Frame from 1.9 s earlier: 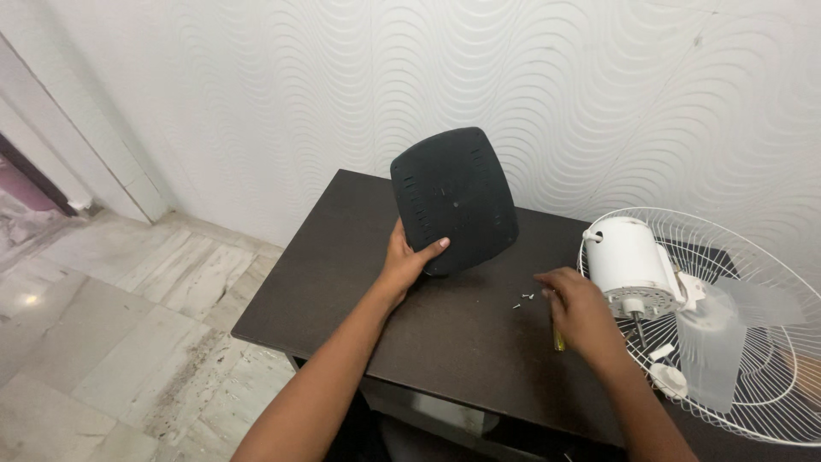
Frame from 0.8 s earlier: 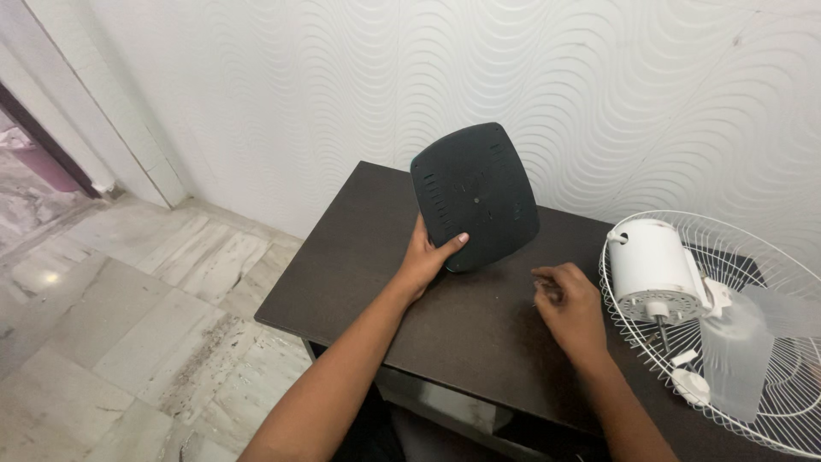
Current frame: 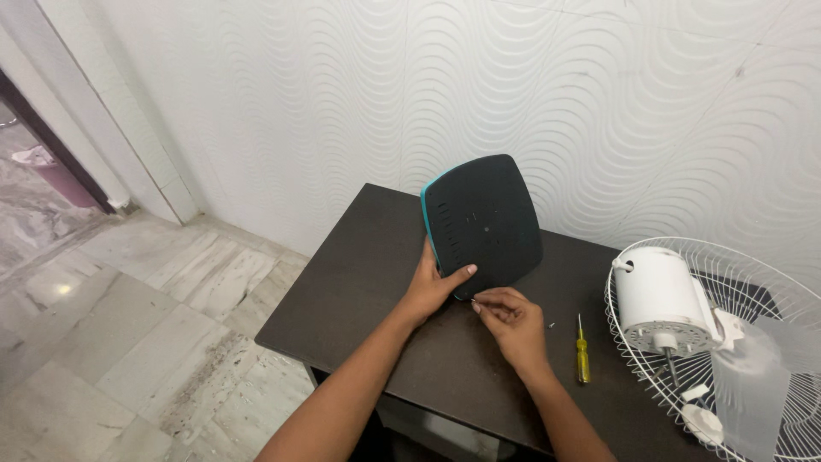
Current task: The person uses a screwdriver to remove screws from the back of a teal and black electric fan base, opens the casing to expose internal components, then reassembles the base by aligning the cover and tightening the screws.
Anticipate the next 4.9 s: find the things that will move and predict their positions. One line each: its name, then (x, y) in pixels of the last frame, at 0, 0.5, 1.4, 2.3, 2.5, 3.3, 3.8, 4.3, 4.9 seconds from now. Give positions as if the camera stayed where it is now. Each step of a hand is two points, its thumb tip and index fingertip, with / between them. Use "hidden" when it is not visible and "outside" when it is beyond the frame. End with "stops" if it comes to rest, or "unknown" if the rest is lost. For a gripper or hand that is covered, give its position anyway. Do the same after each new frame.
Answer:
yellow screwdriver: (582, 354) (582, 354) (582, 354) (582, 354) (582, 354) (580, 334) (578, 321) (512, 324) (505, 314)
left hand: (474, 267)/(444, 222) (479, 274)/(453, 230) (480, 275)/(454, 236) (481, 276)/(452, 235) (480, 276)/(452, 237) (479, 272)/(453, 231) (481, 257)/(456, 215) (480, 271)/(453, 231) (479, 270)/(451, 232)
right hand: (478, 305)/(476, 299) (476, 306)/(477, 298) (472, 304)/(475, 298) (474, 306)/(476, 295) (472, 306)/(478, 298) (559, 339)/(576, 329) (580, 334)/(582, 316) (504, 327)/(504, 311) (497, 319)/(497, 303)

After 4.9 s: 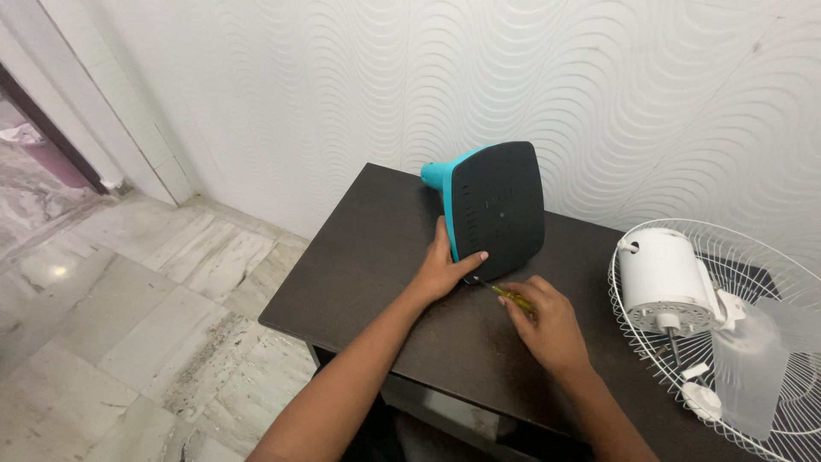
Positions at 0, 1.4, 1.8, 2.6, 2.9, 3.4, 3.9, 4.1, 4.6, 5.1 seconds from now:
right hand: (503, 301)/(502, 286) (497, 298)/(502, 293) (501, 308)/(510, 295) stops

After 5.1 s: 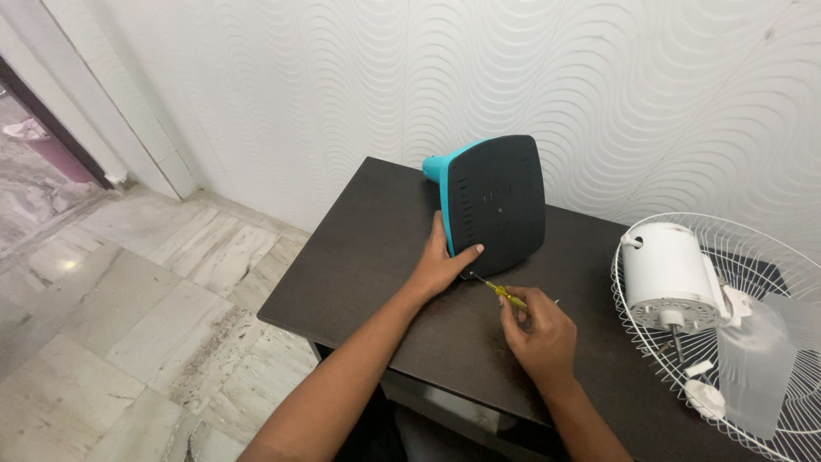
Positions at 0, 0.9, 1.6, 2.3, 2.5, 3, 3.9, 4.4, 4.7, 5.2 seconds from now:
yellow screwdriver: (507, 296) (504, 302) (513, 302) (512, 307) (502, 302) (497, 303) (492, 296) (489, 295) (483, 296) (493, 307)
small silver screw: (471, 273) (470, 274) (474, 276) (471, 290) (474, 294) (467, 298) (467, 293) stops
right hand: (506, 301)/(511, 295) (496, 302)/(509, 305) (506, 299)/(509, 294) (499, 296)/(503, 291) (497, 302)/(500, 289) (498, 307)/(500, 293) (491, 300)/(511, 309) (490, 296)/(504, 306) (491, 307)/(498, 302) (489, 316)/(497, 309)

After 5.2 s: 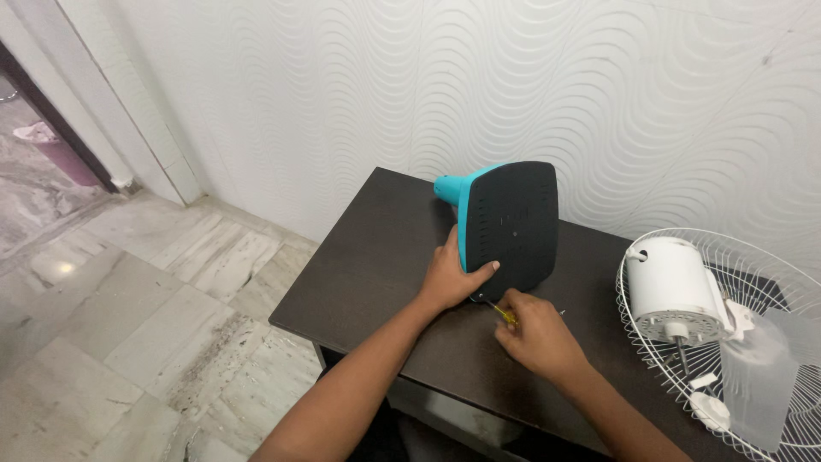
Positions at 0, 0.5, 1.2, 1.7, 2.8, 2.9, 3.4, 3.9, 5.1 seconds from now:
teal and black fan base: (504, 228) (503, 231) (506, 235) (492, 223) (492, 223) (491, 223) (493, 222) (501, 222) (520, 235)
yellow screwdriver: (507, 316) (495, 308) (496, 319) (602, 337) (599, 345) stops
small silver screw: (481, 296) (482, 295) (488, 223) stops
small silver screw: hidden hidden (552, 321) (552, 321) (536, 327) (535, 327) hidden hidden (522, 319)
left hand: (496, 264)/(476, 227) (493, 267)/(474, 229) (493, 269)/(478, 231) (470, 237)/(453, 226) (477, 254)/(453, 222) (476, 254)/(453, 224) (478, 254)/(453, 222) (485, 269)/(462, 220) (489, 260)/(473, 245)
right hand: (498, 325)/(506, 318) (499, 319)/(500, 306) (489, 326)/(487, 317) (589, 357)/(598, 344) (541, 333)/(534, 318) (541, 334)/(536, 319) (542, 338)/(529, 327) (534, 337)/(530, 325) (524, 327)/(522, 312)

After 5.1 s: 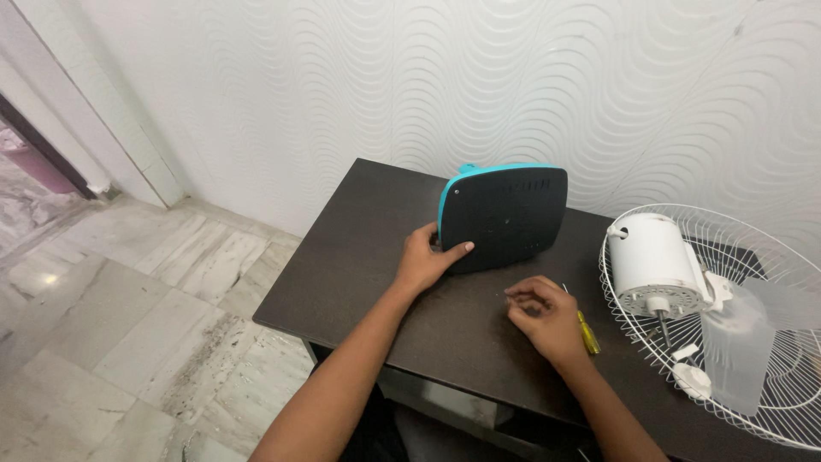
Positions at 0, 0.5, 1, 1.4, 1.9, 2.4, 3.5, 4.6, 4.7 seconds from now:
yellow screwdriver: (585, 327) (585, 327) (585, 327) (585, 327) (585, 327) (585, 327) hidden (515, 294) (513, 296)
small silver screw: (508, 299) (481, 276) (480, 275) (480, 276) (476, 276) stops
left hand: (473, 243)/(457, 229) (478, 259)/(464, 247) (480, 257)/(467, 243) (480, 257)/(467, 242) (480, 257)/(467, 242) (480, 258)/(467, 242) (480, 258)/(465, 238) (479, 255)/(465, 234) (479, 255)/(465, 230)
right hand: (511, 306)/(508, 293) (484, 278)/(486, 271) (484, 279)/(486, 272) (481, 280)/(484, 272) (477, 281)/(479, 275) (477, 279)/(482, 275) (523, 284)/(535, 279) (498, 297)/(499, 287) (497, 297)/(499, 286)

